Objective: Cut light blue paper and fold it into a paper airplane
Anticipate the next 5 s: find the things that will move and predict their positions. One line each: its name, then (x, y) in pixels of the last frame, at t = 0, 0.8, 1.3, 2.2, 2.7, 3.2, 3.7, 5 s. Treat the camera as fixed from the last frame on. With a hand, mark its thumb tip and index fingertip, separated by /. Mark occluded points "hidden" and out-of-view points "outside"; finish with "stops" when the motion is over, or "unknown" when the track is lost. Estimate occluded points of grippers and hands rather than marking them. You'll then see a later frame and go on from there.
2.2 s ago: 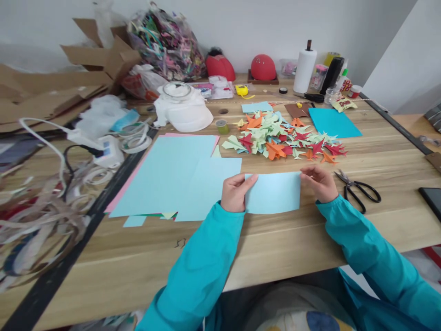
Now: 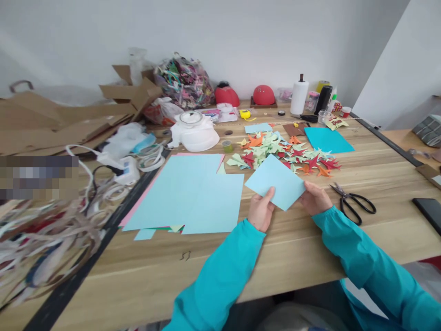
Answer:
black-handled scissors: (351, 201) (348, 199) (318, 192) (300, 201) stops
small light blue paper: (276, 182) (266, 184) (263, 184) (259, 184) (258, 185) (258, 186) (258, 186) (265, 189)
left hand: (275, 187)/(274, 182) (261, 182)/(257, 176) (261, 183)/(257, 178) (256, 183)/(256, 181) (255, 182)/(253, 181) (255, 183)/(254, 181) (255, 183)/(254, 181) (259, 183)/(261, 179)
right hand: (303, 183)/(299, 184) (351, 206)/(352, 197) (318, 200)/(322, 180) (316, 189)/(292, 200) (313, 193)/(287, 206) (311, 193)/(286, 206) (310, 191)/(284, 206) (308, 184)/(279, 195)

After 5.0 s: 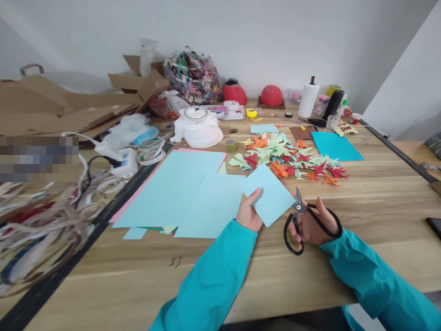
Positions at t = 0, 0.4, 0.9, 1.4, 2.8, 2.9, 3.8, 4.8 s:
black-handled scissors: (307, 218) (307, 219) (305, 218) (305, 220) (305, 222) (305, 222) (309, 226) (310, 226)
right hand: (315, 195)/(283, 203) (313, 199)/(282, 206) (312, 200)/(282, 203) (311, 205)/(282, 204) (323, 198)/(284, 201) stops

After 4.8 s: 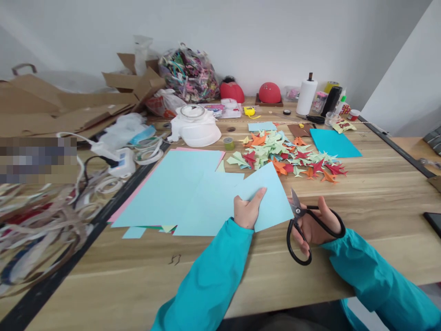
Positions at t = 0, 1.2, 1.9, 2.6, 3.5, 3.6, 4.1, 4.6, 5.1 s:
black-handled scissors: (308, 222) (309, 221) (309, 219) (310, 214) stops
small light blue paper: (267, 196) (271, 202) (272, 202) (274, 202) (277, 207) (278, 207) (277, 206) (286, 216) (285, 221)
left hand: (265, 187)/(260, 187) (273, 193)/(268, 190) (266, 190)/(263, 189) (266, 189)/(267, 187) (271, 191)/(272, 193) (272, 192)/(273, 192) (271, 191)/(272, 191) (276, 195)/(278, 196) (277, 198)/(276, 193)
right hand: (318, 193)/(281, 204) (317, 192)/(286, 208) (319, 192)/(284, 204) (322, 189)/(285, 201) (320, 189)/(288, 201) (322, 188)/(288, 200) (324, 187)/(287, 193) (324, 188)/(290, 198) (321, 191)/(292, 200)

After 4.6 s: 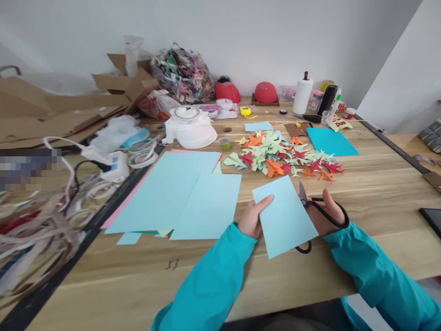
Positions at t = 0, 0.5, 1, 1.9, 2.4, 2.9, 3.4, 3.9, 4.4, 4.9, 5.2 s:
black-handled scissors: (312, 211) (311, 213) (311, 212) (310, 209) (312, 209) (312, 209) (313, 207) (317, 198) (321, 196) (345, 210) (351, 211)
small light blue paper: (285, 216) (283, 221) (283, 220) (280, 218) (285, 225) (284, 225) (285, 228) (285, 227) (282, 217) (282, 219) (285, 220)
left hand: (274, 196)/(277, 197) (275, 198)/(274, 194) (275, 197)/(272, 195) (273, 196)/(269, 192) (277, 199)/(276, 197) (278, 200)/(275, 198) (280, 203)/(277, 200) (280, 202)/(277, 200) (277, 200)/(273, 195) (280, 209)/(277, 196) (281, 213)/(276, 199)
right hand: (322, 187)/(289, 198) (319, 190)/(290, 200) (321, 188)/(287, 199) (323, 186)/(286, 192) (321, 189)/(288, 197) (321, 188)/(287, 197) (322, 186)/(287, 194) (332, 181)/(300, 196) (325, 190)/(307, 183) (341, 211)/(345, 200) (336, 212)/(336, 205)

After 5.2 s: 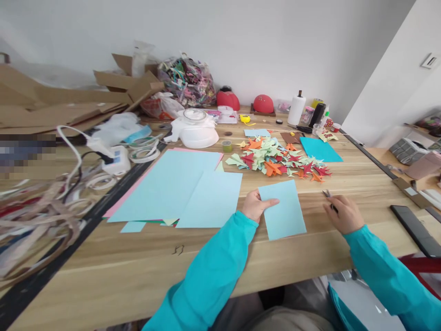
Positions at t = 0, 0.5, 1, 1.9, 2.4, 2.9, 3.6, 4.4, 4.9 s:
small light blue paper: (283, 210) (280, 194) (294, 191) (282, 202) (277, 202) (276, 198) (277, 197) (277, 198) (278, 200)
small light blue paper: hidden hidden (247, 200) (231, 199) stops
left hand: (280, 202)/(275, 193) (271, 193)/(266, 192) (240, 197)/(238, 188) (266, 202)/(272, 201) (267, 203)/(268, 204) (272, 208)/(270, 207) (265, 200)/(261, 187) (278, 214)/(281, 202) (290, 224)/(280, 202)
right hand: (324, 205)/(324, 201) (290, 191)/(297, 194) (302, 181)/(305, 187) (296, 186)/(299, 192) (287, 219)/(281, 201) (293, 203)/(290, 205) (292, 194)/(295, 199) (292, 197)/(294, 193) (293, 197)/(296, 192)

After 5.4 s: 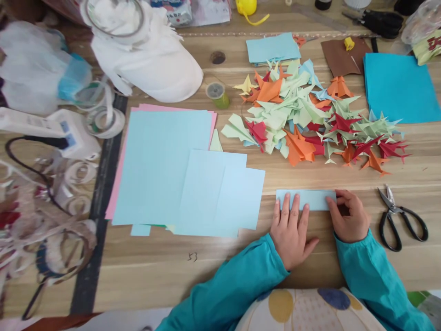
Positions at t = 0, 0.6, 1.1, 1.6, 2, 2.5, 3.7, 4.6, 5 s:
right hand: (329, 199)/(335, 192) (332, 199)/(336, 201) (333, 198)/(341, 193) (332, 198)/(337, 193) (332, 198)/(336, 195) (331, 197)/(336, 195) (332, 196)/(335, 195) (313, 218)/(311, 212) (312, 217)/(311, 211)

